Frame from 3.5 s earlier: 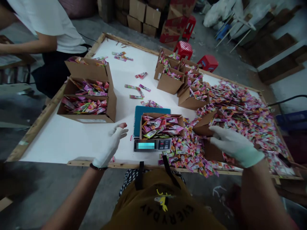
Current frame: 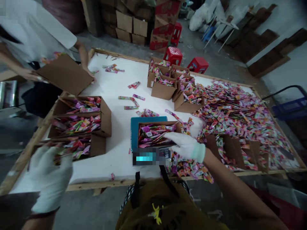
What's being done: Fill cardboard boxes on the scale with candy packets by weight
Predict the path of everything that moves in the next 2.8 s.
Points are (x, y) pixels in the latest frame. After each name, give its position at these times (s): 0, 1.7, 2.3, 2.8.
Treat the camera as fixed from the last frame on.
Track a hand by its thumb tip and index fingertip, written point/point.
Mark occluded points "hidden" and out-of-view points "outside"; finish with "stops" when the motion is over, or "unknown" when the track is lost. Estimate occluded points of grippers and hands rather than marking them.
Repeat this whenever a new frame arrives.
open cardboard box of candy packets: (74, 147) (69, 135) stops
left hand: (71, 150)/(65, 144) (105, 151)/(108, 154) (119, 161)/(119, 159) (119, 172)/(119, 170)
right hand: (172, 144)/(164, 136) (217, 156)/(208, 148) (163, 140)/(158, 135) (169, 136)/(170, 136)

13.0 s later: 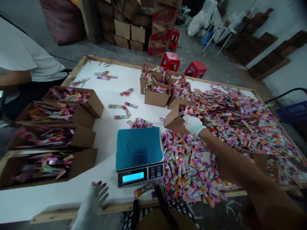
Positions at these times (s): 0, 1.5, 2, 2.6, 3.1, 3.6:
open cardboard box of candy packets: (50, 168) hidden (41, 158) stops
open cardboard box of candy packets: (183, 119) (136, 154) (141, 152) stops
pink candy packet: hidden (132, 213) (146, 193) (145, 193) (143, 150) (143, 150)
right hand: (183, 123)/(183, 122) (150, 150)/(146, 139) (173, 171)/(176, 172) (167, 166)/(167, 158) (183, 177)/(183, 176) (184, 162)/(183, 157)

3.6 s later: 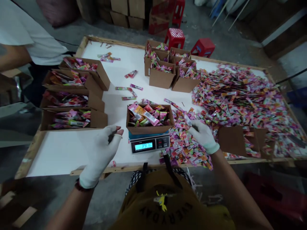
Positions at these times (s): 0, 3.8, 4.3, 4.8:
open cardboard box of candy packets: (150, 119) hidden (68, 125) (64, 130)
open cardboard box of candy packets: (232, 141) (232, 141) (154, 121) (151, 121)
right hand: (186, 128)/(185, 126) (192, 127)/(191, 121) (171, 127)/(169, 122) (154, 121)/(150, 121)

